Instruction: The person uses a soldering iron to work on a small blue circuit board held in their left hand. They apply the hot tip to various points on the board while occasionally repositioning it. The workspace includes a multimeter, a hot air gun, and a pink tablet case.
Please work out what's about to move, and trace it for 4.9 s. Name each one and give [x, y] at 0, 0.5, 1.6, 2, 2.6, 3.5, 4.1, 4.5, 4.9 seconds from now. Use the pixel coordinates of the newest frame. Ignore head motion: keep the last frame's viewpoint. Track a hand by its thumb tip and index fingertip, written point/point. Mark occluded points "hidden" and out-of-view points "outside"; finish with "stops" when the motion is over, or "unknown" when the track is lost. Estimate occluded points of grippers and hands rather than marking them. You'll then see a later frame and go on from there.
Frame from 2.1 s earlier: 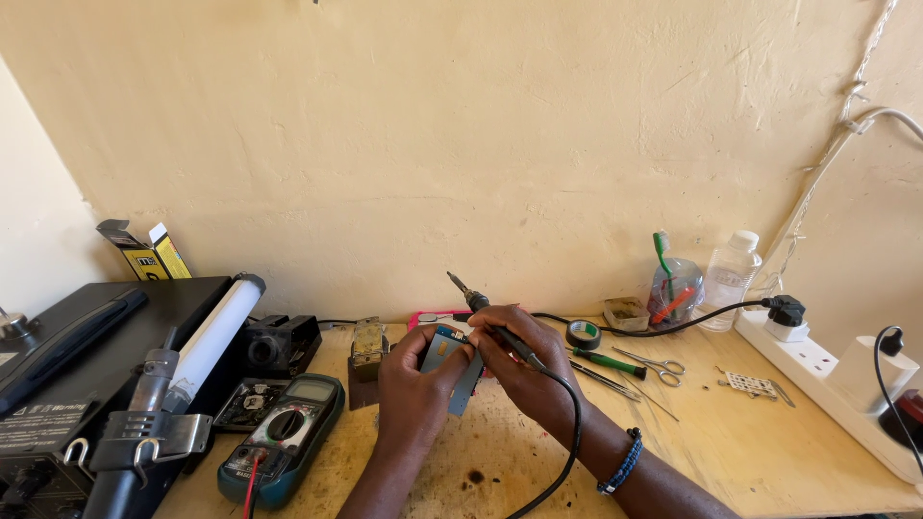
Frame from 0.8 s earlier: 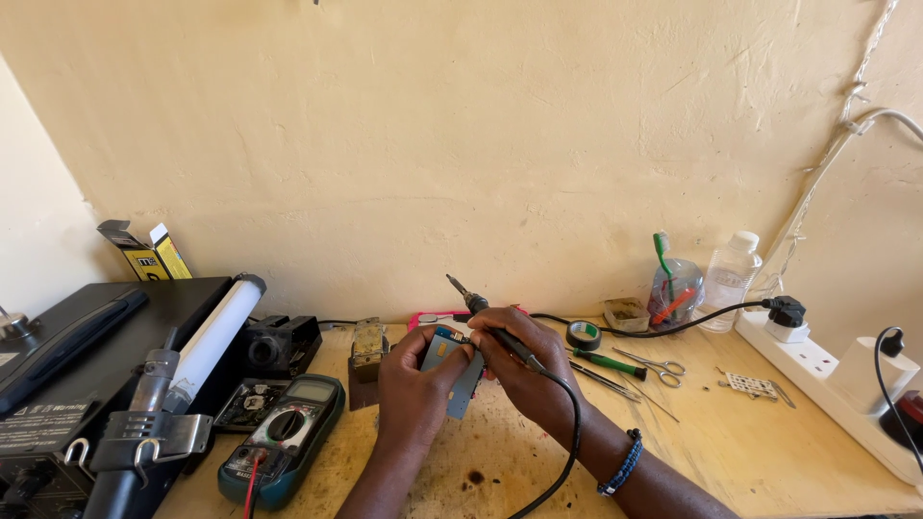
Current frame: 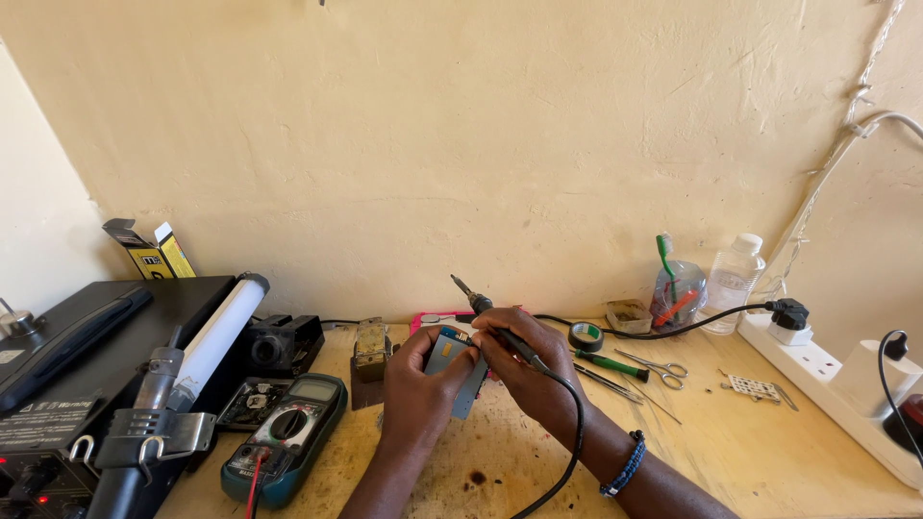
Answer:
black soldering iron: [506, 334] [505, 335] [505, 337] [507, 334] [500, 339] [570, 293] [548, 321] [539, 330] [538, 330]
small blue circuit board: [459, 371] [457, 371] [457, 373] [458, 367] [455, 370] [445, 361] [437, 364] stops
left hand: [473, 347]/[474, 348] [473, 344]/[474, 348] [473, 348]/[472, 346] [464, 351]/[474, 333] [469, 346]/[474, 342] [454, 348]/[456, 340] [444, 345]/[446, 336] stops
right hand: [476, 336]/[474, 333] [476, 336]/[472, 331] [476, 338]/[471, 333] [478, 335]/[474, 330] [474, 340]/[467, 334] [551, 303]/[541, 287] [534, 336]/[514, 325] [526, 347]/[504, 334] [524, 347]/[502, 334]

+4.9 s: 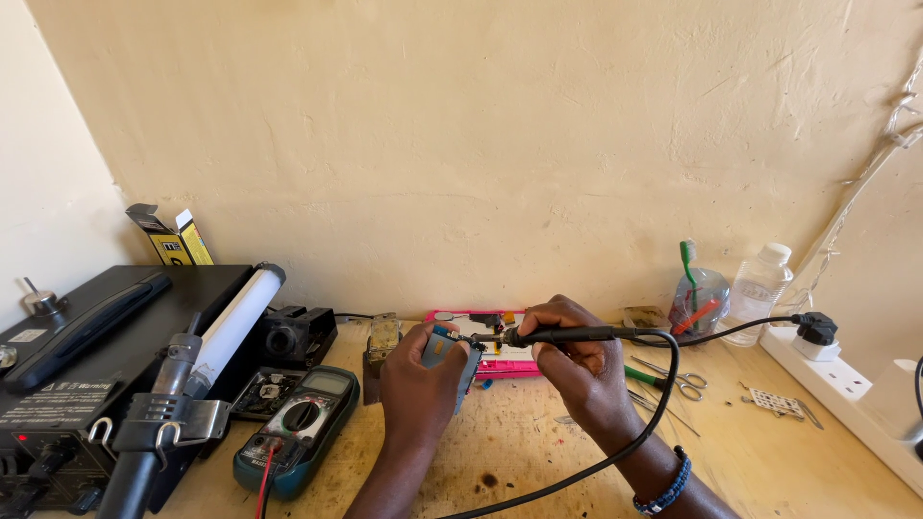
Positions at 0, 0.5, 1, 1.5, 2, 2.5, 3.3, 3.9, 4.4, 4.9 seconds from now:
black soldering iron: [557, 334] [554, 337] [555, 337] [556, 335] [549, 341] [546, 344] [559, 321] [558, 321] [557, 321] [581, 307]
left hand: [461, 346]/[462, 335] [461, 346]/[462, 337] [461, 345]/[464, 337] [461, 345]/[462, 335] [462, 346]/[463, 337] [462, 344]/[462, 337] [469, 343]/[470, 332] [477, 348]/[477, 340] [481, 346]/[474, 333] [472, 343]/[472, 338]
right hand: [542, 351]/[520, 337] [541, 352]/[518, 338] [540, 354]/[517, 338] [540, 349]/[520, 335] [537, 352]/[513, 338] [534, 357]/[510, 338] [541, 325]/[530, 312] [540, 327]/[529, 310] [539, 326]/[528, 309] [555, 315]/[554, 301]

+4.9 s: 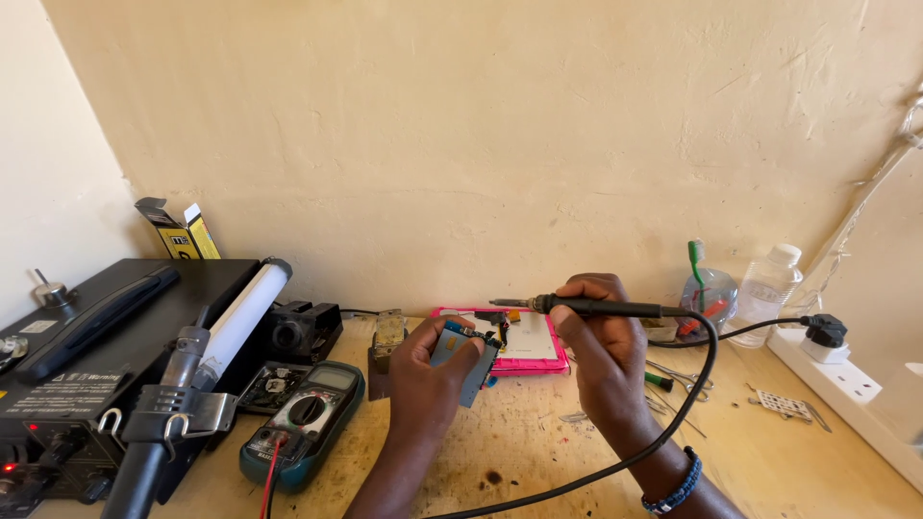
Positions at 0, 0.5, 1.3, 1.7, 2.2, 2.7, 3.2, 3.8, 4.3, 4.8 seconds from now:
black soldering iron: [587, 306] [573, 329] [549, 346] [544, 349] [535, 360] [531, 362] [546, 351] [584, 314] [579, 315] [576, 317]
right hand: [560, 313]/[560, 299] [549, 339]/[548, 325] [531, 350]/[524, 337] [527, 354]/[517, 342] [522, 363]/[510, 353] [520, 366]/[507, 356] [531, 356]/[519, 342] [566, 326]/[560, 310] [560, 324]/[556, 311] [557, 326]/[554, 313]

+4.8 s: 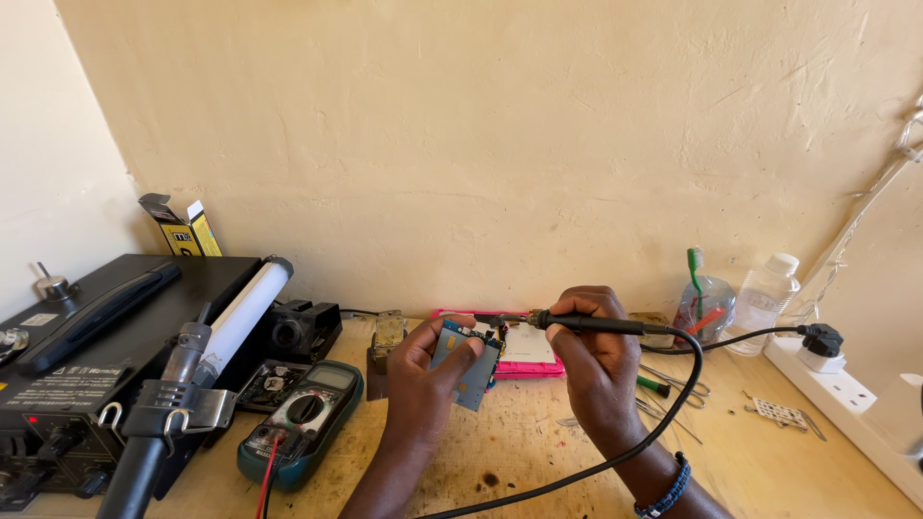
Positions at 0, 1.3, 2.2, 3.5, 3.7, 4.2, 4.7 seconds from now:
black soldering iron: [575, 321] [564, 317] [547, 329] [543, 338] stops
small blue circuit board: [466, 365] [479, 382] [484, 371] [477, 372] stops
left hand: [476, 344]/[475, 328] [481, 342]/[476, 326] [481, 342]/[487, 336] [482, 348]/[489, 347] stops
right hand: [557, 329]/[553, 317] [537, 321]/[535, 306] [513, 340]/[516, 318] [509, 345]/[509, 327] stops

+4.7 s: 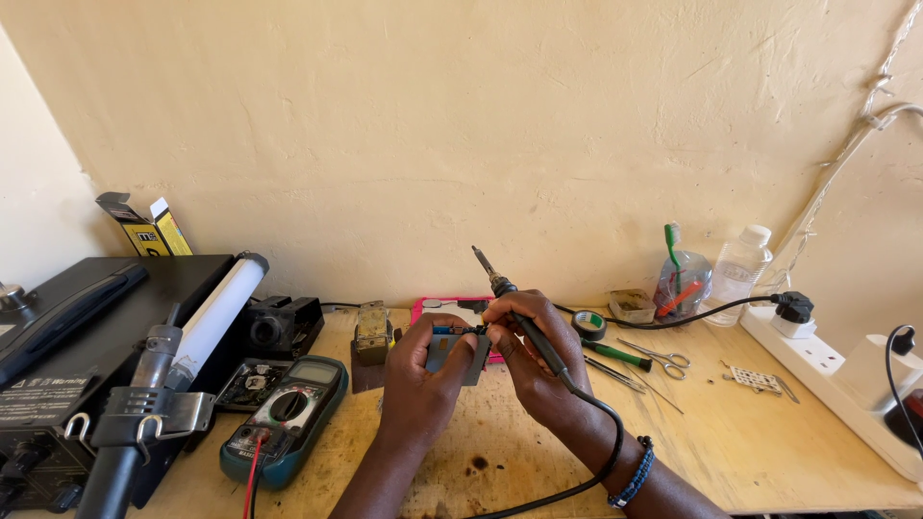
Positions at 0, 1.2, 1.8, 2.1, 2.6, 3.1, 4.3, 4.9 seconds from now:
black soldering iron: [524, 323] [533, 310] [414, 280] [240, 278] [243, 335] [247, 355] stops
small blue circuit board: [459, 355] [468, 395] [479, 410] [486, 367] [471, 372] [454, 378] [491, 384] [492, 382]
left hand: [469, 337]/[471, 331] [477, 364]/[468, 343] [488, 387]/[475, 363] [461, 413]/[468, 406] [448, 374]/[453, 362] [455, 351]/[446, 337] [498, 353]/[495, 348] [499, 353]/[496, 347]
right hand: [492, 330]/[489, 314] [512, 308]/[503, 289] [398, 286]/[401, 282] [231, 281]/[245, 277] [284, 335]/[264, 310] [640, 336]/[622, 346] [660, 367]/[661, 375] [658, 365]/[654, 364]

